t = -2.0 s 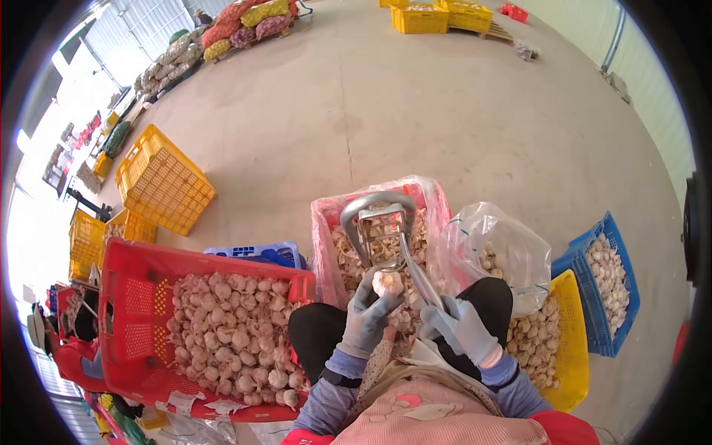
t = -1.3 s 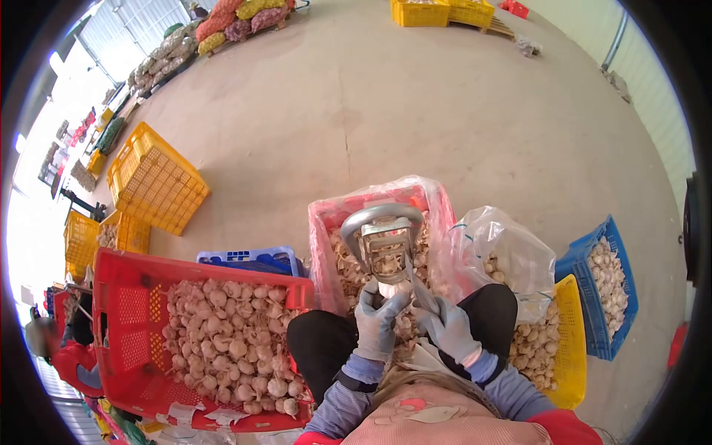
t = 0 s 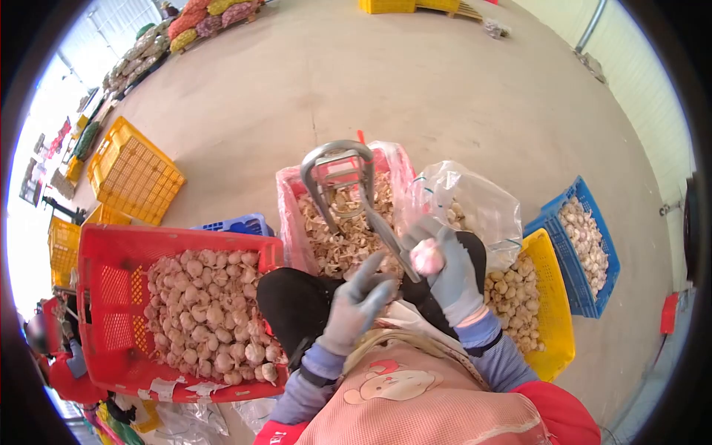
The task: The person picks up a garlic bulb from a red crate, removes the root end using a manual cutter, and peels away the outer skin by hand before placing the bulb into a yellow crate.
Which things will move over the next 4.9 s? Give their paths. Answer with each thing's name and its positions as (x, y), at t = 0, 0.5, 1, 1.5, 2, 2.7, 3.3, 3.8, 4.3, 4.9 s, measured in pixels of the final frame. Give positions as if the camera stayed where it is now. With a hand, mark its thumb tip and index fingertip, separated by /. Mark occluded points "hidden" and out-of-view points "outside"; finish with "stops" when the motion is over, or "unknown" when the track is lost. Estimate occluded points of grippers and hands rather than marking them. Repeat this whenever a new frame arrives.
pinkish garlic bulb: (426, 257) (411, 276) (491, 208) hidden hidden hidden hidden hidden hidden hidden
white garlic bulb: hidden hidden hidden (235, 307) (334, 244) (349, 242) (376, 286) (360, 280) (349, 256) (354, 233)
left hand: (390, 287)/(382, 257) (404, 298)/(400, 281) (186, 322)/(173, 317) (235, 305)/(231, 298) (340, 253)/(332, 234) (359, 251)/(344, 231) (355, 271)/(373, 272) (368, 289)/(369, 271) (353, 266)/(346, 243) (362, 240)/(347, 227)
right hand: (449, 230)/(421, 229) (422, 258)/(395, 270) (503, 193)/(492, 203) (403, 240)/(404, 222) (399, 261)/(396, 263) (388, 255)/(393, 226) (383, 301)/(382, 271) (371, 278)/(362, 267) (382, 250)/(395, 237) (390, 261)/(387, 259)

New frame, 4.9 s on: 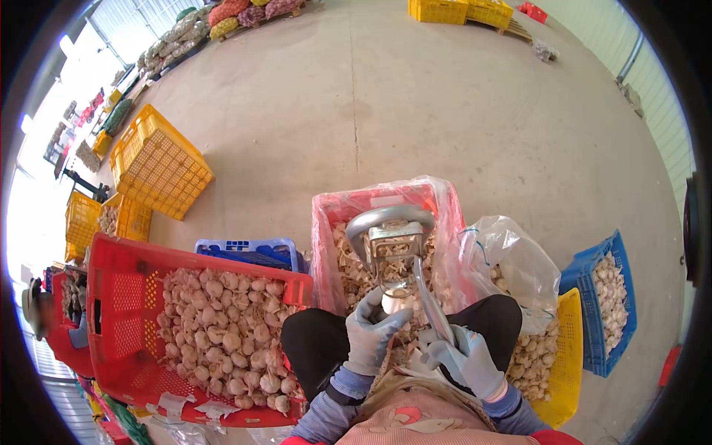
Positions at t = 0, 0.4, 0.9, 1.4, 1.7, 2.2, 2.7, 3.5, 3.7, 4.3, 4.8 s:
white garlic bulb: (397, 300) (400, 300) (452, 346) hidden hidden hidden hidden hidden hidden hidden hidden
white garlic bulb: hidden hidden hidden hidden hidden hidden hidden (228, 333) (252, 346) (407, 361) (387, 344)
left hand: (406, 312)/(390, 291) (408, 311)/(397, 292) (444, 374)/(444, 335) unknown
right hand: (433, 345)/(428, 338) (422, 327)/(435, 312) (440, 356)/(453, 320) (552, 295)/(570, 287) (541, 293)/(556, 293) (574, 295)/(575, 295) (503, 310)/(509, 302) (457, 330)/(459, 311) (405, 372)/(400, 354) (418, 360)/(404, 355) (417, 329)/(442, 297)

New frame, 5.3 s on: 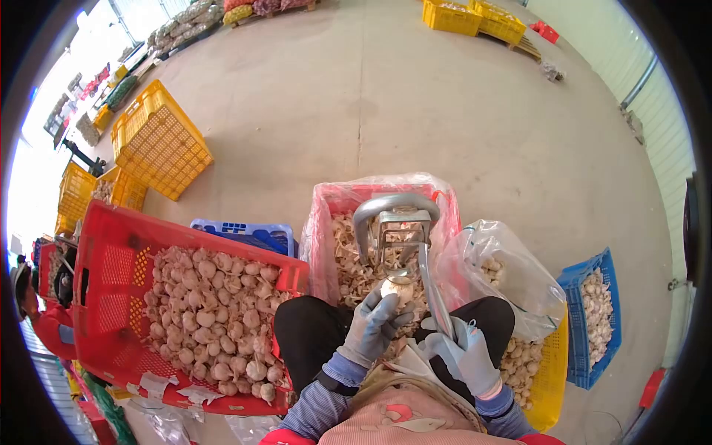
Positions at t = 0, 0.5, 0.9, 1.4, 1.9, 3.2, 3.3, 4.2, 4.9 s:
white garlic bulb: (397, 290) (396, 288) (408, 331) (423, 340) (408, 363) (405, 384) (407, 392) (392, 356) (402, 374)
left hand: (390, 301)/(396, 285) (386, 292)/(394, 284) (409, 348)/(406, 318) (399, 392)/(407, 371) (412, 379)/(407, 346) (399, 371)/(397, 363) (393, 355)/(393, 354) (379, 355)/(397, 351) (392, 363)/(399, 357)
right hand: (431, 339)/(428, 328) (426, 321)/(433, 308) (422, 343)/(415, 323) (434, 327)/(409, 347) (420, 356)/(410, 360) (411, 378)/(398, 362) (414, 389)/(399, 368) (402, 408)/(398, 398) (403, 392)/(411, 358)

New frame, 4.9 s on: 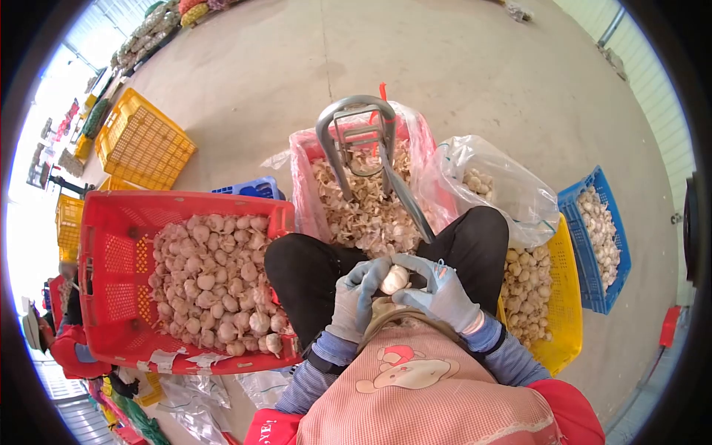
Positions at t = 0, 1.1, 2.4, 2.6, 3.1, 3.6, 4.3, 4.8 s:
white garlic bulb: (393, 279) (479, 279) hidden hidden hidden hidden hidden hidden
white garlic bulb: hidden hidden (362, 252) (359, 237) (366, 191) (395, 230) (368, 200) (370, 190)
left hand: (380, 268)/(388, 265) (325, 263)/(327, 249) (367, 256)/(357, 235) (369, 245)/(351, 220) (375, 195)/(355, 178) (374, 237)/(380, 248) (379, 206)/(366, 188) (374, 195)/(375, 188)
right hand: (396, 297)/(399, 260) (486, 284)/(478, 265) (379, 287)/(361, 275) (400, 219)/(417, 184) (401, 213)/(407, 205) (395, 238)/(393, 227) (405, 218)/(408, 223) (409, 215)/(407, 222)

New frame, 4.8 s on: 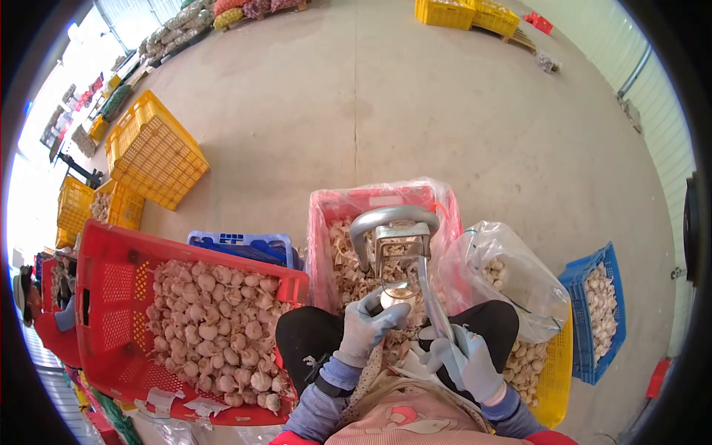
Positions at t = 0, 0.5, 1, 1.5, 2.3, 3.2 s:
white garlic bulb: (397, 298) (395, 319) (414, 360) (421, 372) (461, 359) hidden
left hand: (402, 307)/(402, 293) (404, 326)/(398, 297) (402, 364)/(405, 347) (400, 360)/(404, 359) (406, 382)/(414, 353) (315, 326)/(309, 306)
right hand: (435, 342)/(430, 341) (426, 331)/(439, 305) (415, 373)/(416, 345) (439, 356)/(409, 373) (426, 362)/(426, 356) (430, 302)/(434, 299)

